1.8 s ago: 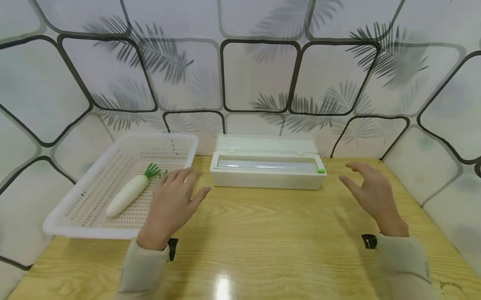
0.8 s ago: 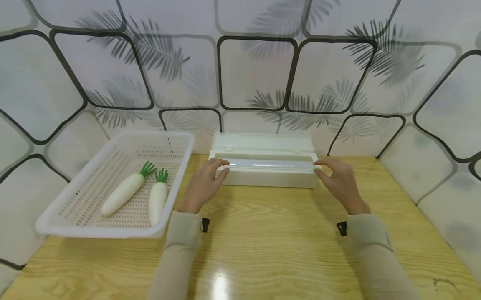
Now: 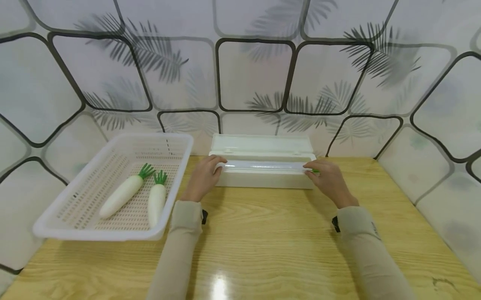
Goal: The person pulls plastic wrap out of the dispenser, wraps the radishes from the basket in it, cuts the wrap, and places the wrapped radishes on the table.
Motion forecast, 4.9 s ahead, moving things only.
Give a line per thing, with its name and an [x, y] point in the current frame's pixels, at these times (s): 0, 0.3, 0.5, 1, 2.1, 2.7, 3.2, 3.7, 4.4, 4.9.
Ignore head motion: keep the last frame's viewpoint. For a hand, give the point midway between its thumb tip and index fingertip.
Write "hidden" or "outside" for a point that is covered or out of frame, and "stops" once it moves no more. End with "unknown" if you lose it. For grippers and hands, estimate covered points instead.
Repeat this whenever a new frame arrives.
clear plastic wrap sheet: [264, 166] [263, 166] [263, 166] [262, 165] [262, 161] [263, 161] [263, 159] [264, 154] [267, 148] [267, 144]
left hand: [225, 165] [224, 166] [225, 166] [223, 164] [224, 156] [226, 157] [223, 146] [223, 139] [221, 125] [220, 117]
right hand: [304, 170] [303, 170] [302, 168] [302, 166] [302, 161] [304, 157] [306, 150] [310, 141] [317, 130] [322, 122]

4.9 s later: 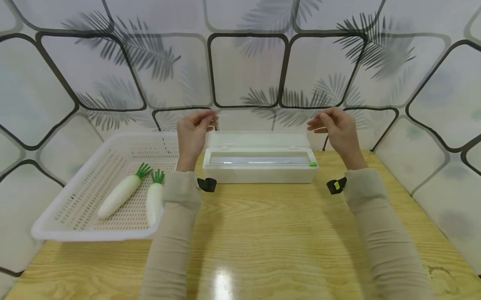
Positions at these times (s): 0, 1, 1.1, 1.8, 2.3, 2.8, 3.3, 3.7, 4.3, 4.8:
clear plastic wrap sheet: [262, 140] [264, 130] [264, 129] [265, 122] [267, 128] [268, 144] [268, 170] [267, 192] [266, 210] [264, 213]
left hand: [214, 114] [211, 94] [210, 91] [208, 79] [206, 96] [202, 128] [204, 176] [205, 214] [214, 252] [217, 258]
right hand: [316, 116] [328, 97] [330, 95] [339, 83] [345, 98] [352, 131] [350, 172] [342, 210] [324, 244] [315, 251]

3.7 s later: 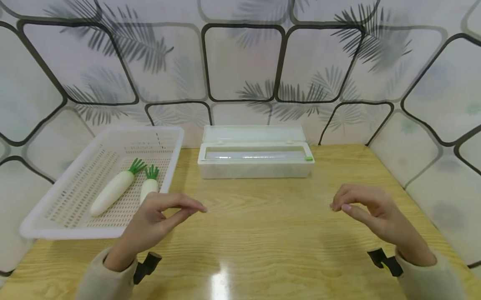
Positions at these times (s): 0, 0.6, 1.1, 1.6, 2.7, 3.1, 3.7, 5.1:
clear plastic wrap sheet: [263, 188] [261, 207] stops
left hand: [200, 211] [209, 248] [212, 254] [209, 260] [208, 256] [210, 255] [208, 252] [147, 174]
right hand: [338, 206] [320, 240] [310, 246] [306, 251] [311, 252] [314, 256] [317, 262] [310, 259]

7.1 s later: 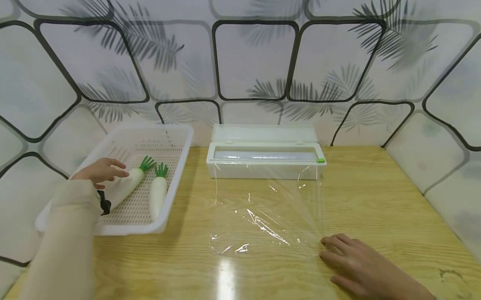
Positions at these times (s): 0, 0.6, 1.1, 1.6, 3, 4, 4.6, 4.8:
white radish with green top: [126, 187] [126, 173] [126, 168] [136, 162] [192, 161] [237, 181] [253, 197] [259, 202]

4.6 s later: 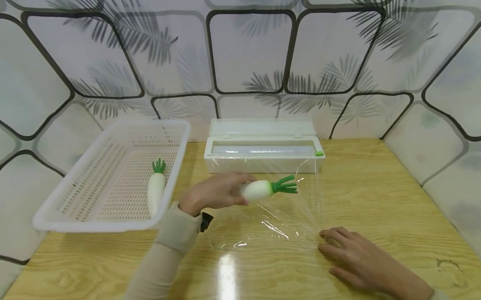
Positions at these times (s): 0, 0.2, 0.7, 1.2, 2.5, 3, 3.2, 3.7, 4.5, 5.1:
white radish with green top: [251, 192] [257, 196] [269, 210] [273, 215] stops
clear plastic wrap sheet: [265, 206] [265, 206] [265, 206] [265, 206] [265, 206] [265, 206] [265, 206] [262, 199] [263, 197] [264, 195]
left hand: [252, 195] [257, 199] [270, 210] [275, 216] [249, 208] [224, 229] [220, 237] [214, 249] [212, 240] [213, 226]
right hand: [320, 259] [321, 258] [320, 258] [320, 258] [324, 244] [325, 248] [322, 248] [325, 250] [327, 241] [330, 222]

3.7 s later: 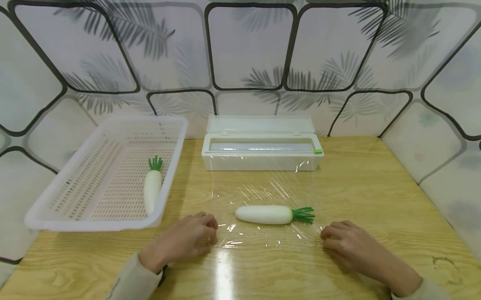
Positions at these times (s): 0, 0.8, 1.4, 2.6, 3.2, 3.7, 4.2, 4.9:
clear plastic wrap sheet: [265, 201] [265, 199] [267, 197] [264, 192] stops
left hand: [212, 248] [210, 239] [211, 225] [214, 205] [218, 206] [212, 198] [234, 210] [239, 209]
right hand: [324, 248] [326, 240] [329, 221] [318, 205] [319, 205] [320, 200] [298, 211] [299, 212]

